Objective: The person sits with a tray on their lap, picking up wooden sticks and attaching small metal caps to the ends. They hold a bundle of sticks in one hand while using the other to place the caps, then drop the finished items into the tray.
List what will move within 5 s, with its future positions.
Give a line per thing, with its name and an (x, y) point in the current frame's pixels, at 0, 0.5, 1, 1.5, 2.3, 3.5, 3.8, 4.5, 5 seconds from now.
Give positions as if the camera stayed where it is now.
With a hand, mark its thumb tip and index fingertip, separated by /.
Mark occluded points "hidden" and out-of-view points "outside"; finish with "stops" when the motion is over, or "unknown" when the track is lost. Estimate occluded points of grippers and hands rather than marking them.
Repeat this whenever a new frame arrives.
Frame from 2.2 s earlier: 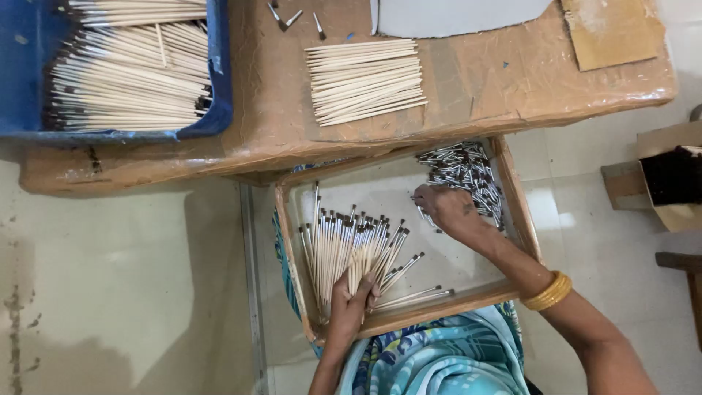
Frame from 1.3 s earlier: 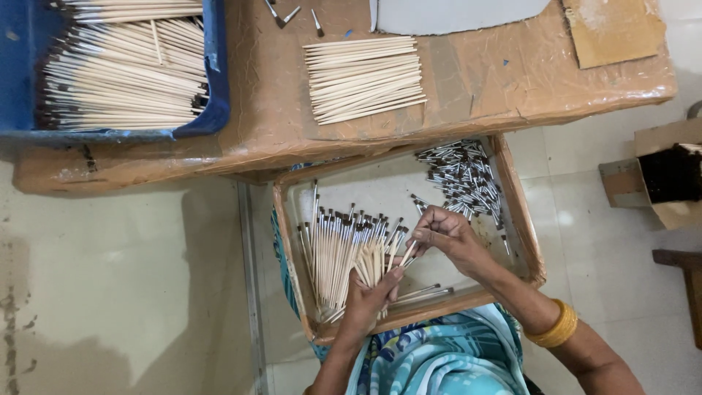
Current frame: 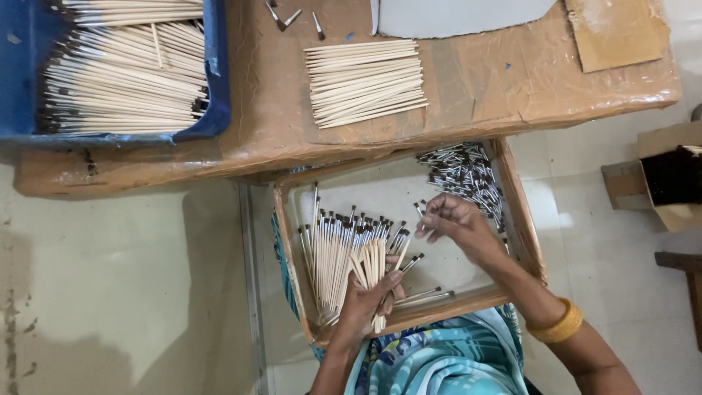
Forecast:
bundle of wooden sticks: (372, 276) (376, 276) (403, 284) (356, 279) (371, 275) (356, 274) (402, 278) (373, 266) (375, 267)
metal brush cap: (421, 227) (423, 241) (421, 257) hidden hidden hidden hidden hidden hidden
left hand: (397, 272)/(398, 259) (399, 276)/(403, 264) (398, 298)/(401, 267) (370, 276)/(374, 270) (392, 278)/(396, 268) (365, 279)/(372, 271) (385, 288)/(396, 272) (390, 272)/(391, 258) (397, 270)/(401, 258)
right hand: (429, 218)/(427, 217) (430, 227)/(432, 231) (424, 248)/(426, 255) (420, 222)/(416, 210) (421, 228)/(418, 234) (435, 213)/(429, 204) (433, 212)/(433, 204) (443, 198)/(443, 196) (424, 222)/(420, 226)

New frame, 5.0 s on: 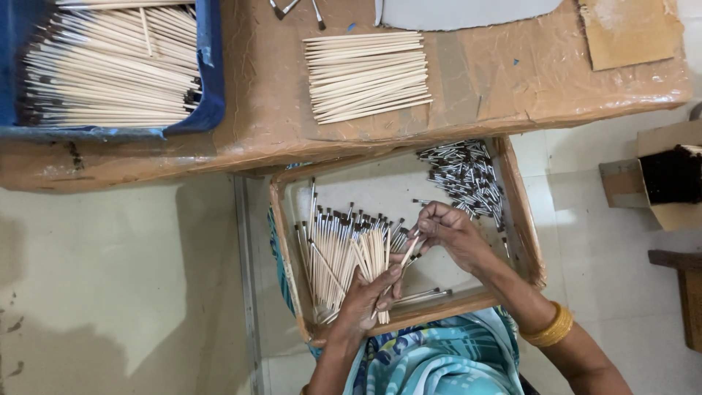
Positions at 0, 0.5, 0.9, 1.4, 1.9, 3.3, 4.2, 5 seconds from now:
bundle of wooden sticks: (374, 267) (369, 270) (377, 275) (353, 271) (363, 267) (388, 277) (361, 270) (392, 287)
metal brush cap: hidden hidden hidden hidden hidden hidden (411, 231) (410, 247)
left hand: (396, 269)/(400, 258) (393, 273)/(398, 267) (360, 286)/(371, 252) (364, 278)/(370, 273) (387, 274)/(388, 275) (373, 290)/(380, 257) (384, 275)/(390, 261) (385, 293)/(387, 268)
right hand: (424, 221)/(420, 225) (420, 235)/(421, 237) (429, 218)/(430, 210) (451, 239)/(442, 226) (431, 219)/(424, 212) (412, 240)/(413, 241) (420, 224)/(413, 225) (416, 237)/(412, 244)

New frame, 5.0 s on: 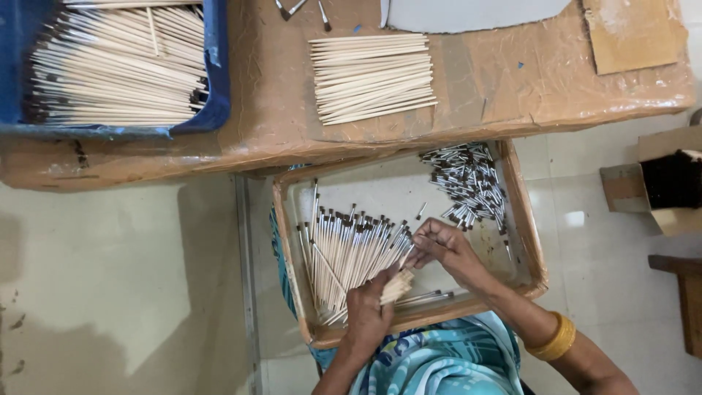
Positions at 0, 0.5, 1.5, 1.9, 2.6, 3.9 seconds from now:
bundle of wooden sticks: (394, 287) (366, 282) (355, 266) (367, 269) (393, 284) (369, 267)
left hand: (387, 294)/(390, 269) (396, 284)/(398, 274) (364, 275)/(369, 272) (392, 278)/(396, 266) (395, 294)/(394, 272) (397, 273)/(401, 259)
right hand: (418, 238)/(414, 245) (419, 240)/(422, 241) (419, 209)/(418, 201) (425, 229)/(422, 233) (415, 238)/(416, 244) (423, 224)/(417, 229)

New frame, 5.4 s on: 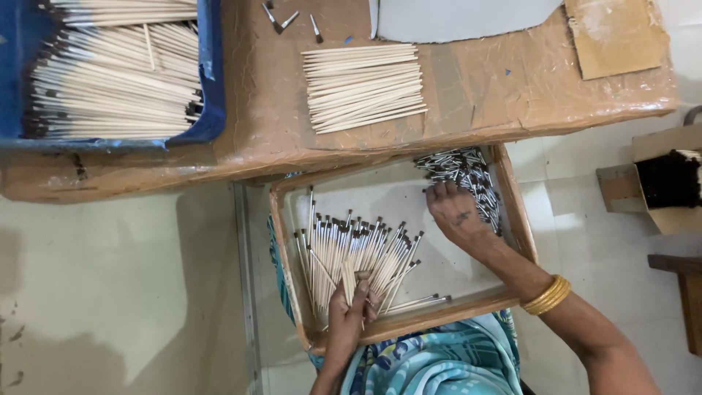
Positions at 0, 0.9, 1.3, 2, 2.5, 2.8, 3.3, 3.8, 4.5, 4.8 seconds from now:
bundle of wooden sticks: (350, 281) (368, 283) (390, 294) (392, 285) (353, 282) (361, 272) (371, 274) (370, 277) (359, 281) (360, 276)
left hand: (364, 284)/(369, 277) (392, 287)/(395, 276) (392, 293)/(396, 281) (385, 298)/(392, 264) (365, 286)/(372, 277) (374, 282)/(376, 285) (393, 282)/(397, 267) (393, 285)/(399, 274) (370, 286)/(375, 277) (372, 287)/(380, 277)
right hand: (441, 205)/(438, 195) (422, 236)/(420, 243) (414, 250)/(414, 255) (408, 243)/(411, 248) (441, 212)/(434, 202) (434, 199)/(441, 193) (422, 235)/(415, 240) (421, 242)/(417, 247) (427, 218)/(423, 208) (430, 202)/(431, 200)

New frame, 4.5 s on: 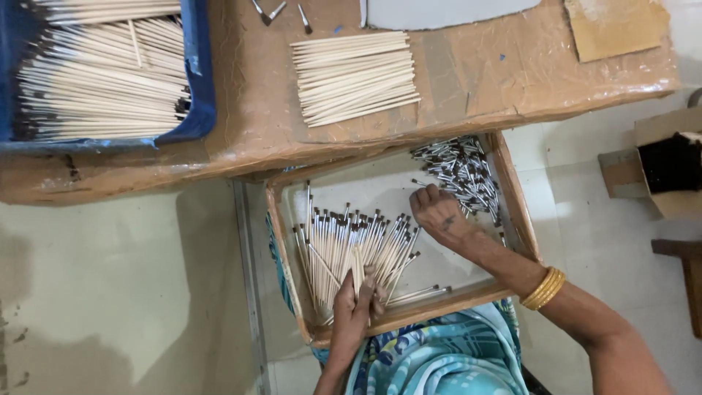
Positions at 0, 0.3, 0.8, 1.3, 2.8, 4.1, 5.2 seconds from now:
left hand: (369, 279)/(375, 270) (371, 280)/(379, 270) (377, 278)/(378, 266) (387, 274)/(393, 261) (392, 278)/(397, 270) (386, 277)/(388, 261) (385, 274)/(386, 260)
right hand: (427, 210)/(422, 200) (429, 194)/(430, 192) (430, 213)/(425, 198) (421, 219)/(423, 212) (421, 237)/(420, 240) (415, 225)/(412, 229) (411, 235)/(407, 237)

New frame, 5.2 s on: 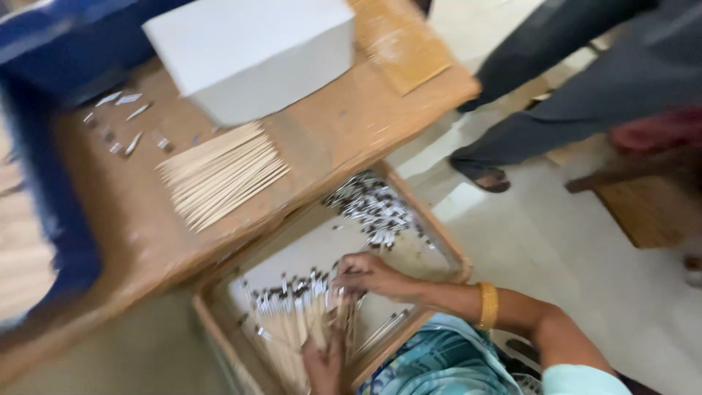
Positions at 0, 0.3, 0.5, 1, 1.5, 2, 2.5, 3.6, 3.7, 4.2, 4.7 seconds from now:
bundle of wooden sticks: (320, 331) (299, 341) (304, 335) (304, 337) (303, 337) (332, 327) (311, 314) (324, 319) (327, 317) (282, 327) (289, 331)
stack of plain wooden sticks: (223, 176) (223, 176) (223, 176) (223, 176) (223, 176) (223, 176) (223, 176) (223, 176) (223, 176) (201, 167) (229, 179)
left hand: (337, 325)/(333, 311) (304, 353)/(290, 330) (313, 341)/(319, 332) (322, 333)/(326, 318) (321, 333)/(327, 321) (321, 345)/(315, 313) (321, 334)/(317, 319) (330, 331)/(326, 307) (326, 336)/(319, 304) (292, 315)/(305, 306) (298, 318)/(307, 309)
right hand: (338, 281)/(338, 283) (365, 233)/(357, 230) (351, 236)/(345, 228) (332, 274)/(332, 279) (333, 270)/(336, 277) (329, 279)/(335, 283) (344, 224)/(334, 218) (332, 279)/(335, 283) (328, 280)/(332, 278) (233, 205)/(187, 132) (250, 188)/(245, 169)

